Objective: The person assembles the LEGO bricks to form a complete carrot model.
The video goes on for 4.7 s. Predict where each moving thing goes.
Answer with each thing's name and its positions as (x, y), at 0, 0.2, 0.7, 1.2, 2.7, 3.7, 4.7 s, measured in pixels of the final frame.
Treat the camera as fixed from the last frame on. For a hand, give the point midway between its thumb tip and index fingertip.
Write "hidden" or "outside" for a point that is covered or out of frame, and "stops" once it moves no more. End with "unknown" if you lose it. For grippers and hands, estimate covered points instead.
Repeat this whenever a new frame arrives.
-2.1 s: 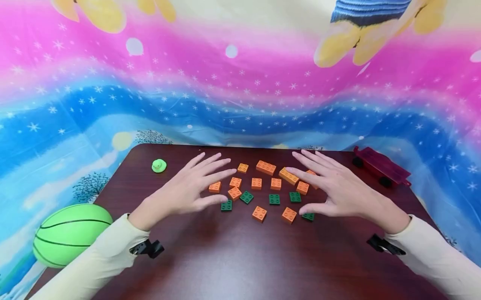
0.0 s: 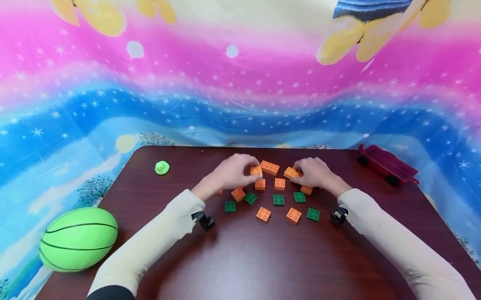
yellow-orange square brick: (256, 171) (264, 203) (267, 249) (267, 236) (267, 232) hidden hidden
yellow-orange long brick: (292, 173) (293, 172) (290, 174) (290, 175) (274, 214) (267, 227) (268, 228)
orange square brick: (263, 214) (263, 214) (263, 214) (259, 203) stops
left hand: (258, 175) (266, 206) (265, 252) (269, 232) (259, 234) stops
right hand: (288, 176) (288, 174) (284, 175) (285, 175) (267, 217) (261, 231) (264, 232)

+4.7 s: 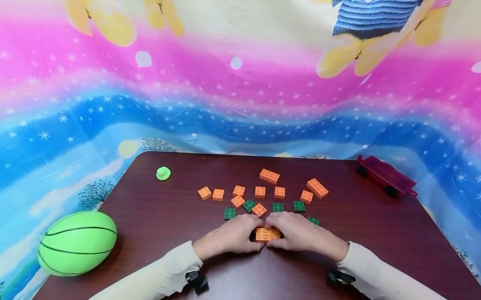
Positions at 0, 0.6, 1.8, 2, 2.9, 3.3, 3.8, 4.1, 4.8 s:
left hand: (260, 238) (259, 238) (258, 240) (257, 241) (259, 237) (258, 237) (259, 235) (258, 198) (267, 172)

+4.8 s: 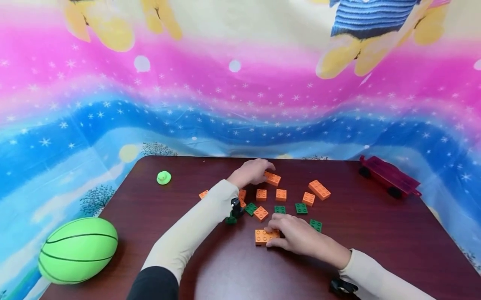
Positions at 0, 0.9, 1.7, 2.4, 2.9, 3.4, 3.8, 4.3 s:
orange long brick: (271, 178) (271, 175) (245, 220) (250, 233) stops
left hand: (268, 174) (268, 176) (248, 221) (253, 235) stops

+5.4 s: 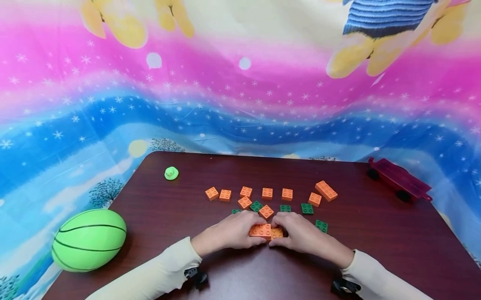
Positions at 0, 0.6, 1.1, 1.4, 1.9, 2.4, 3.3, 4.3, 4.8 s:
orange long brick: (326, 191) (326, 191) (326, 191) (326, 191) (326, 189) (325, 188) (326, 186) (328, 187) (309, 192)
right hand: (266, 238) (263, 233) (263, 234) (262, 234) (293, 195) (321, 187) (317, 186) (319, 186) (297, 192)

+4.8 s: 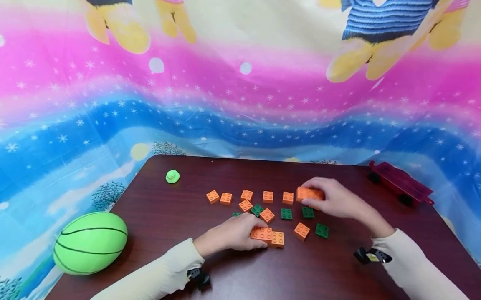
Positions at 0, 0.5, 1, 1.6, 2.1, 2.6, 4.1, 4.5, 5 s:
orange long brick: (310, 195) (286, 233) (282, 235) stops
orange square brick: (213, 197) (213, 197) (213, 197) (213, 197) (213, 197) (213, 197) (215, 195) (216, 182) (246, 212)
left hand: (265, 238) (265, 239) (265, 240) (265, 240) (265, 241) (265, 240) (215, 196) (218, 183) (249, 213)
right hand: (297, 195) (273, 236) (269, 237) (266, 237) (266, 238) (266, 238) (269, 242) stops

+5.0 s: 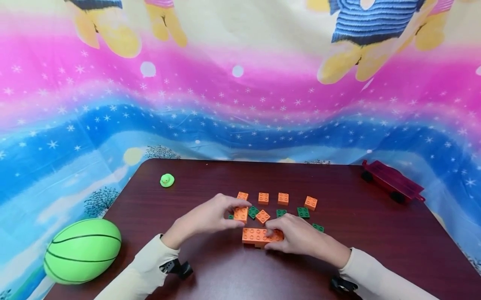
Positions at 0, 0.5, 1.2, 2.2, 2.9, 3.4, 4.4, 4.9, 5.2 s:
orange long brick: (253, 236) (256, 236) (258, 236) (257, 237) (256, 236) (258, 236) (264, 236) stops
orange long brick: (274, 237) (275, 237) (275, 236) (276, 237) (275, 236) (277, 237) (284, 238) stops
orange square brick: (240, 214) (245, 230) (247, 230) (249, 230) (249, 229) (250, 234) hidden hidden hidden
orange square brick: (311, 203) (311, 203) (311, 203) (311, 203) (311, 203) (311, 203) (312, 202) (297, 221) (293, 228)
left hand: (244, 215) (249, 233) (252, 235) (251, 227) (252, 228) (262, 235) (271, 237) stops
right hand: (266, 244) (265, 244) (265, 244) (265, 243) (264, 244) (265, 244) (306, 202) (291, 223) (287, 231)

